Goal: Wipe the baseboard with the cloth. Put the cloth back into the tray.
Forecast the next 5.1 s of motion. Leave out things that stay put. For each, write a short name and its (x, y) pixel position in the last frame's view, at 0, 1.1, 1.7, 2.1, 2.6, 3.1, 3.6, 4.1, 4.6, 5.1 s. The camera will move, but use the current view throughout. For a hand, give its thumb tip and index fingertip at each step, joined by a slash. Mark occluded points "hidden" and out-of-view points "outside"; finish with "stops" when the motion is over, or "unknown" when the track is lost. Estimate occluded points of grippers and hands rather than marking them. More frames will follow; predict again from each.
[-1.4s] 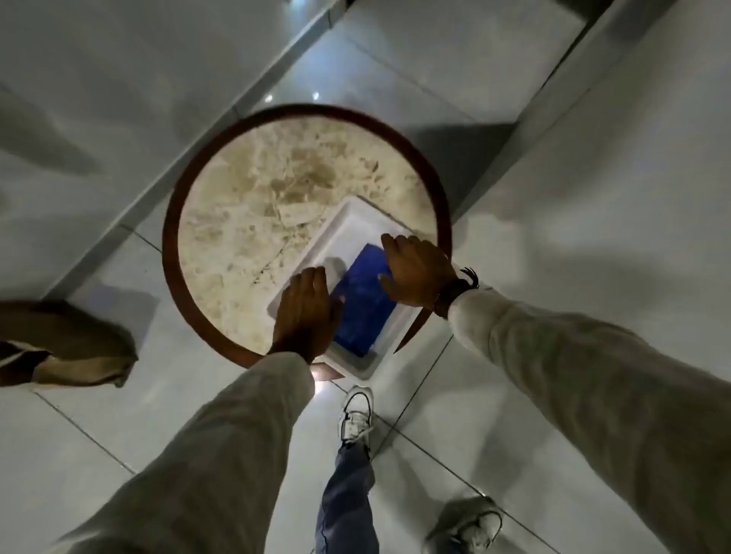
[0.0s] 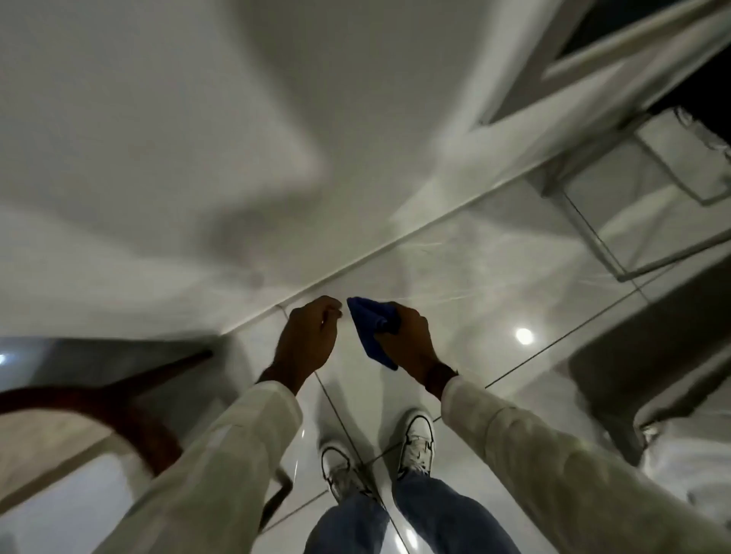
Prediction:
blue cloth: (372, 328) (329, 291) (349, 277) (321, 293) (309, 298) (374, 262) (341, 286) (373, 300) (119, 470) outside
left hand: (330, 314)/(340, 311) (353, 261)/(372, 246) stops
right hand: (377, 329)/(374, 317) (327, 298)/(325, 294) (351, 281)/(350, 277) (322, 300)/(320, 299) (309, 302)/(306, 301) (378, 263)/(377, 261) (345, 290)/(346, 281) (378, 308)/(367, 295) (138, 388)/(125, 398) (51, 542)/(45, 533)

